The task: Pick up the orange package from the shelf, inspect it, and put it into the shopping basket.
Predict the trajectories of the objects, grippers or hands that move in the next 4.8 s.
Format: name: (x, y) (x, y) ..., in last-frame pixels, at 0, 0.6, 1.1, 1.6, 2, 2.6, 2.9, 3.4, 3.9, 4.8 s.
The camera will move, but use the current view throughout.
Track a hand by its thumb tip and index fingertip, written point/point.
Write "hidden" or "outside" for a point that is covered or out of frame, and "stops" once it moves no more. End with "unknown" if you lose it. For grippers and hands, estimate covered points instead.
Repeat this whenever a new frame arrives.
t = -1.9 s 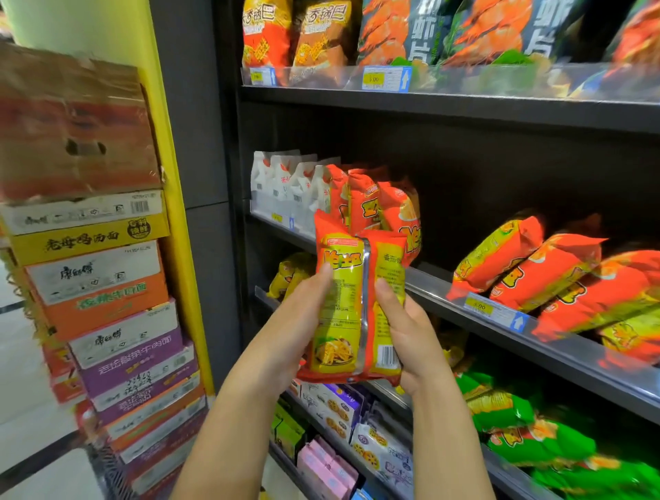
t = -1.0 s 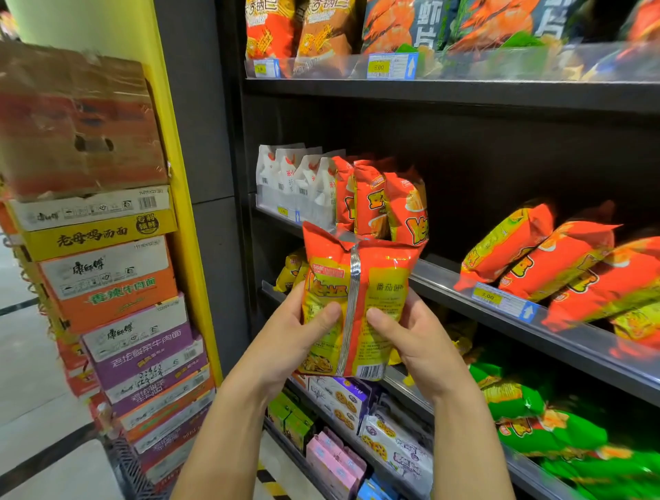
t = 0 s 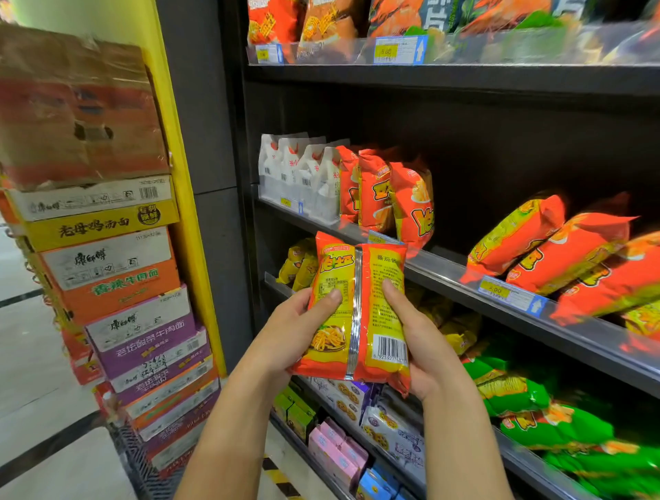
orange potato sticks bag: (357, 311) (377, 295) (336, 290) (362, 301) (367, 299) (356, 325) (354, 317) (346, 302) (405, 264) (463, 190)
left hand: (339, 291)/(342, 291) (353, 287)/(349, 264) (365, 295)/(333, 272) (348, 304)/(354, 295) (352, 321)/(342, 283) (343, 299)/(344, 304) (337, 294)/(346, 297) (332, 282)/(335, 280) (401, 271)/(387, 250) (484, 196)/(443, 180)
right hand: (377, 287)/(355, 294) (372, 281)/(376, 277) (377, 283)/(362, 275) (373, 304)/(359, 290) (369, 327)/(375, 289) (369, 303)/(359, 304) (354, 301)/(363, 296) (358, 287)/(359, 288) (414, 268)/(418, 255) (559, 244)/(534, 216)

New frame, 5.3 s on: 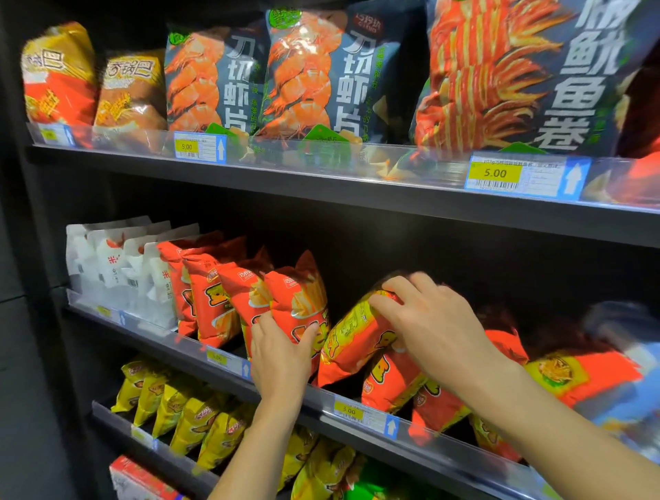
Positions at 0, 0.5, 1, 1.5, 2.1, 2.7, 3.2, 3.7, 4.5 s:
orange potato sticks bag: (357, 335) (354, 332) (335, 364) (205, 424) outside outside outside outside outside
left hand: (318, 322)/(278, 316) (308, 312)/(264, 295) (341, 396)/(316, 324) (187, 426)/(187, 387) outside/(65, 463) (39, 499)/(99, 473) outside outside outside
right hand: (409, 357)/(385, 307) (403, 334)/(387, 294) (358, 359)/(343, 298) (253, 376)/(276, 346) (195, 454)/(176, 454) (160, 461)/(130, 477) (192, 489)/outside outside outside

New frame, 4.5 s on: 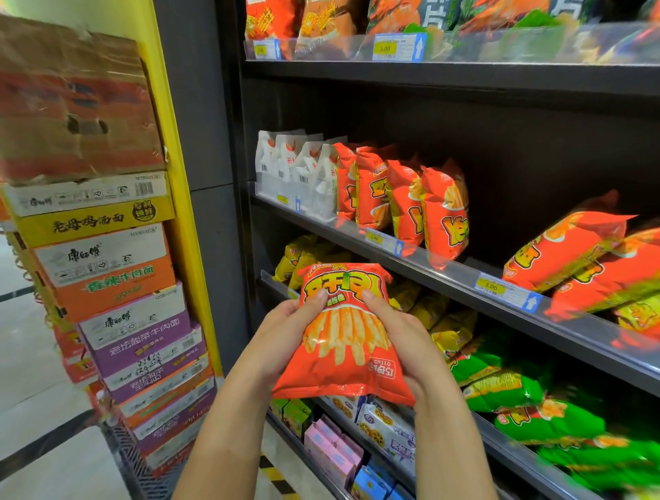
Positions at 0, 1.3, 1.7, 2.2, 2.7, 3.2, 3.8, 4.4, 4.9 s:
orange potato sticks bag: (343, 332) (326, 305) (343, 302) (349, 302) (372, 306) (440, 250) (491, 201) (487, 208) (480, 218)
orange potato sticks bag: (564, 249) (564, 249) (564, 249) (564, 249) (564, 249) (564, 249) (564, 249) (564, 249) (580, 240)
left hand: (328, 292)/(332, 305) (333, 293)/(310, 277) (339, 312)/(332, 275) (340, 302)/(335, 274) (362, 289)/(361, 277) (454, 255)/(434, 232) (517, 207)/(479, 186) (517, 212)/(476, 200) (506, 226)/(455, 205)
right hand: (358, 295)/(346, 310) (363, 290)/(372, 267) (362, 303)/(360, 283) (365, 296)/(369, 278) (391, 280)/(386, 282) (493, 231)/(487, 218) (609, 280)/(574, 240) (607, 267)/(580, 233) (608, 248)/(582, 220)

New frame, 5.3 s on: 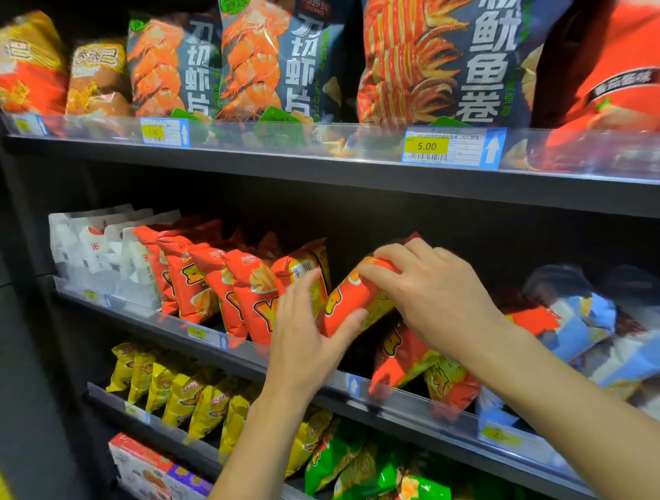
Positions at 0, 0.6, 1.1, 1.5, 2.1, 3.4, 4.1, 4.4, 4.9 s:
orange potato sticks bag: (361, 294) (289, 313) (252, 418) (333, 451) outside outside outside outside outside
left hand: (361, 309)/(318, 267) (297, 350)/(278, 309) (258, 424)/(266, 382) (247, 418)/(296, 407) (398, 477)/(389, 456) outside/(396, 477) outside/(357, 441) outside/(433, 471) outside/(360, 454)
right hand: (397, 294)/(371, 265) (347, 278)/(365, 250) (273, 376)/(289, 362) (371, 423)/(347, 403) (451, 479)/(394, 471) outside/(436, 483) outside/(430, 475) (445, 497)/(429, 455) (436, 493)/(442, 461)

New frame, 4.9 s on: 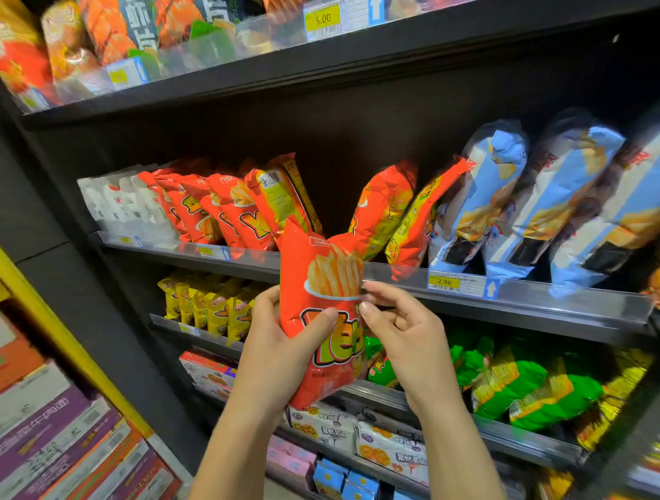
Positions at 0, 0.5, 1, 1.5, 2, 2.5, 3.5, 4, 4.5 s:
orange potato sticks bag: (322, 311) (342, 314) (338, 322) (332, 330) (316, 312) (270, 231) (314, 188) (317, 197) (313, 196)
orange potato sticks bag: (382, 209) (382, 209) (382, 209) (382, 209) (382, 209) (382, 209) (382, 209) (371, 215) (370, 187)
left hand: (335, 313)/(300, 286) (326, 323)/(321, 290) (320, 310)/(323, 297) (309, 300)/(329, 304) (305, 303)/(299, 286) (274, 235)/(266, 218) (328, 188)/(290, 191) (336, 210)/(287, 205) (376, 198)/(346, 159)
right hand: (360, 305)/(364, 284) (353, 319)/(355, 291) (349, 308)/(352, 295) (331, 310)/(350, 295) (317, 301)/(335, 281) (277, 230)/(302, 208) (412, 221)/(376, 196) (414, 206)/(379, 177) (410, 195)/(379, 150)

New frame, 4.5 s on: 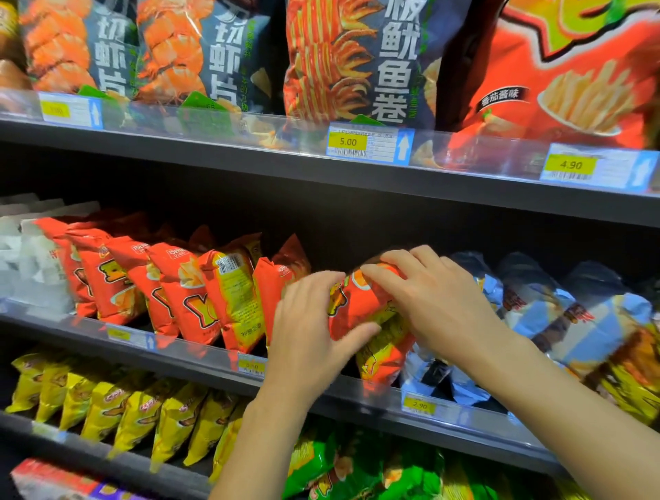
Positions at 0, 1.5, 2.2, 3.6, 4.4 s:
orange potato sticks bag: (361, 301) (313, 422) (288, 429) (297, 459) (313, 434)
left hand: (377, 322)/(343, 272) (190, 358)/(256, 361) (260, 381)/(280, 365) (282, 412)/(282, 427) (243, 382)/(253, 381)
right hand: (399, 314)/(375, 265) (333, 398)/(305, 382) (362, 370)/(310, 371) (318, 406)/(301, 417) (338, 410)/(326, 393)

